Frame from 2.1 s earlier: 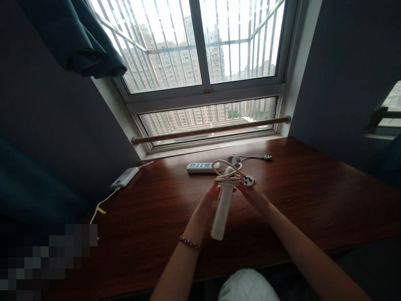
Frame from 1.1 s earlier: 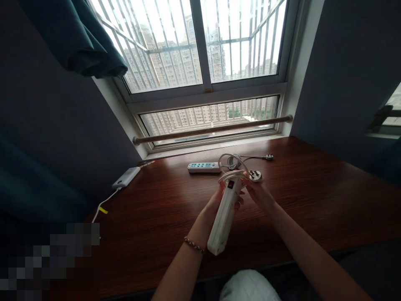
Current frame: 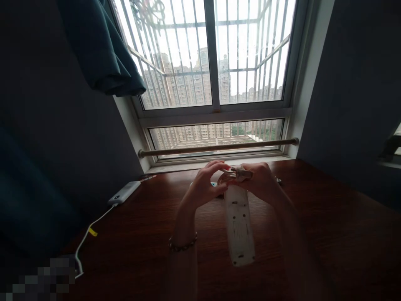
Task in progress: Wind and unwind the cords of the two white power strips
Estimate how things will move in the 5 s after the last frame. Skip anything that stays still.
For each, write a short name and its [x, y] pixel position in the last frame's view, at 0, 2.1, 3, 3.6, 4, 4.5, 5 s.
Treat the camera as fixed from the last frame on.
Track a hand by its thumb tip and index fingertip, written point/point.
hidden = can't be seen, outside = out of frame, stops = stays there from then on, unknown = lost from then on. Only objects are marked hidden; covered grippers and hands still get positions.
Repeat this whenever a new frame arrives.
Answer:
white Philips power strip with coiled cord: [239, 223] [222, 226] [227, 222] [231, 218] [245, 217] [246, 213] [236, 218]
left hand: [229, 183]/[232, 168] [214, 170]/[212, 155] [220, 179]/[218, 179] [209, 158]/[205, 169] [211, 157]/[210, 167] [219, 161]/[219, 164] [226, 174]/[225, 178]
right hand: [229, 180]/[243, 183] [227, 169]/[235, 154] [228, 176]/[226, 168] [273, 177]/[263, 177] [242, 171]/[235, 166] [233, 167]/[247, 154] [240, 183]/[232, 162]

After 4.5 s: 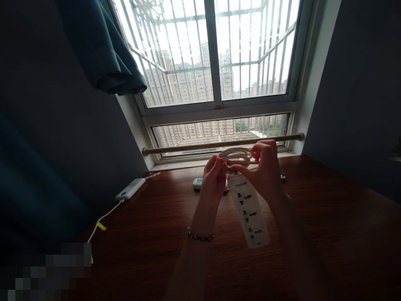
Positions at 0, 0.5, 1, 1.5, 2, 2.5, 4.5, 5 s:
white Philips power strip with coiled cord: [248, 210] [237, 215] [251, 209] [257, 203] [207, 184] [219, 197] [243, 222] [207, 198]
left hand: [220, 157]/[220, 161] [227, 171]/[226, 174] [244, 164]/[232, 157] [273, 203]/[258, 169] [221, 168]/[242, 167] [245, 176]/[247, 160] [260, 215]/[264, 211] [220, 212]/[223, 187]
right hand: [235, 164]/[248, 150] [241, 180]/[233, 158] [259, 156]/[266, 140] [267, 156]/[277, 136] [271, 155]/[284, 134] [283, 143]/[301, 125] [345, 109]/[355, 94] [326, 161]/[337, 152]

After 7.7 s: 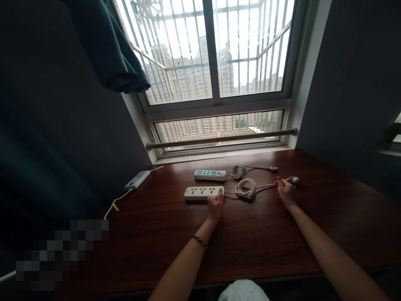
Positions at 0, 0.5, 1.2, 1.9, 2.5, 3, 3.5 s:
left hand: [221, 190]/[220, 205] [220, 189]/[216, 200] [213, 188]/[213, 198] stops

